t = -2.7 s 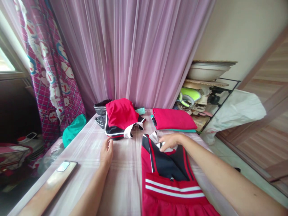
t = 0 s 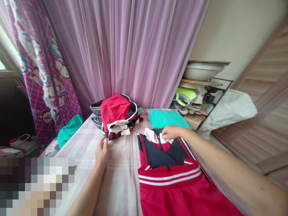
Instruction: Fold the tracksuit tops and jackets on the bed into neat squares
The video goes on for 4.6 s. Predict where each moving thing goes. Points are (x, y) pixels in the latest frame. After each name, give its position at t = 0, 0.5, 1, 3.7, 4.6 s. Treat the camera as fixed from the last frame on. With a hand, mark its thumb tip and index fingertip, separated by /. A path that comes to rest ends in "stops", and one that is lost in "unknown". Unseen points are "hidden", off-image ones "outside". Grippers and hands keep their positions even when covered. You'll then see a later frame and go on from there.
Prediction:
red tracksuit top with navy sleeves: (173, 179) (168, 176) (169, 177) (124, 124) (120, 125)
right hand: (162, 140)/(164, 141) (152, 142)/(152, 137) (155, 142)/(154, 142) (139, 132)/(143, 130) (160, 127)/(159, 126)

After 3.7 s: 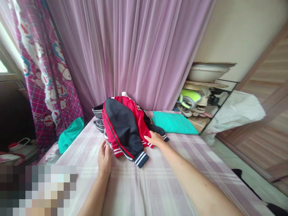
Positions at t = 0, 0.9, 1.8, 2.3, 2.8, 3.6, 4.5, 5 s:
turquoise jacket: (175, 123) (176, 123) (182, 154) (181, 157) (186, 167) (195, 187) (122, 67) (121, 115)
right hand: (144, 135)/(147, 134) (165, 130)/(164, 129) (167, 144)/(164, 144) (158, 129)/(163, 133) unknown

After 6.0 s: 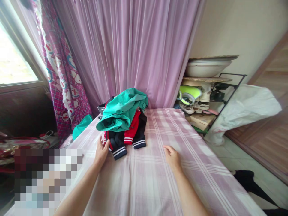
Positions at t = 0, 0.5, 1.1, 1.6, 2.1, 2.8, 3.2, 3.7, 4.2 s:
red tracksuit top with navy sleeves: (125, 137) (125, 137) (131, 128) (130, 130) (130, 130) (130, 130) (122, 118) (124, 117) (119, 115)
turquoise jacket: (122, 110) (122, 110) (122, 110) (125, 105) (130, 122) (173, 147) (174, 144) (176, 139) (175, 140)
left hand: (108, 140)/(102, 134) (112, 147)/(117, 132) (119, 128)/(124, 119) (108, 116)/(106, 111) (126, 151)/(131, 150) (137, 154)/(141, 145) (142, 147)/(143, 137) (135, 138)/(139, 141) (114, 141)/(118, 139)
right hand: (166, 148)/(162, 147) (165, 149)/(160, 148) (164, 148)/(160, 148) (165, 148)/(160, 147) (166, 142)/(163, 140) (198, 150)/(200, 146) (163, 148)/(164, 134) (175, 140)/(177, 135) (178, 142)/(174, 140)

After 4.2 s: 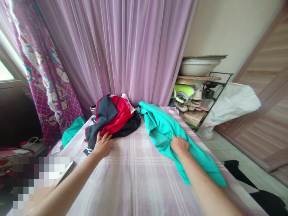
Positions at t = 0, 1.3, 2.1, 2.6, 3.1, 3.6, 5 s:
turquoise jacket: (173, 139) (170, 143) (169, 163) (171, 166) (186, 156) (178, 163) (152, 168)
left hand: (110, 145)/(115, 142) (129, 166)/(130, 157) (132, 155)/(131, 152) (148, 142)/(149, 140) (146, 147)/(148, 145) (149, 155)/(151, 150) (114, 135)/(110, 130)
right hand: (176, 141)/(172, 139) (172, 149)/(169, 146) (172, 151)/(170, 148) (156, 139)/(157, 145) (198, 114)/(198, 112) (167, 153)/(166, 148) (189, 144)/(183, 141)

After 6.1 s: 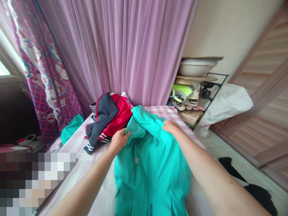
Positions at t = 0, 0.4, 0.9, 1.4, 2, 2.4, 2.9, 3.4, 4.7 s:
red tracksuit top with navy sleeves: (109, 116) (109, 116) (109, 116) (109, 116) (105, 112) (111, 115) (112, 115) (117, 107) (116, 107)
turquoise jacket: (151, 162) (137, 114) (127, 136) (139, 137) (150, 139) (150, 152) (159, 159) (152, 137) (152, 137)
left hand: (130, 131)/(130, 130) (136, 132)/(136, 120) (109, 144)/(107, 139) (110, 140)/(110, 129) (107, 144)/(108, 133) (108, 143)/(108, 133) (108, 142)/(108, 130) (117, 119)/(118, 114) (116, 124)/(117, 119)

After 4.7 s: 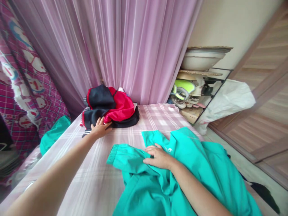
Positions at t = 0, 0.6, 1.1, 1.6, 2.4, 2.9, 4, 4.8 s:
red tracksuit top with navy sleeves: (110, 108) (101, 126) stops
turquoise jacket: (180, 177) outside (187, 183) (185, 199) (181, 191) (182, 156) hidden hidden
left hand: (112, 128)/(112, 121) (128, 169)/(122, 150) unknown
right hand: (143, 161)/(143, 159) (176, 140)/(176, 128) (197, 114)/(196, 115) (171, 129)/(169, 123) (164, 117)/(160, 118) (179, 99)/(178, 93) (201, 129)/(191, 125) (178, 192)/(172, 192)

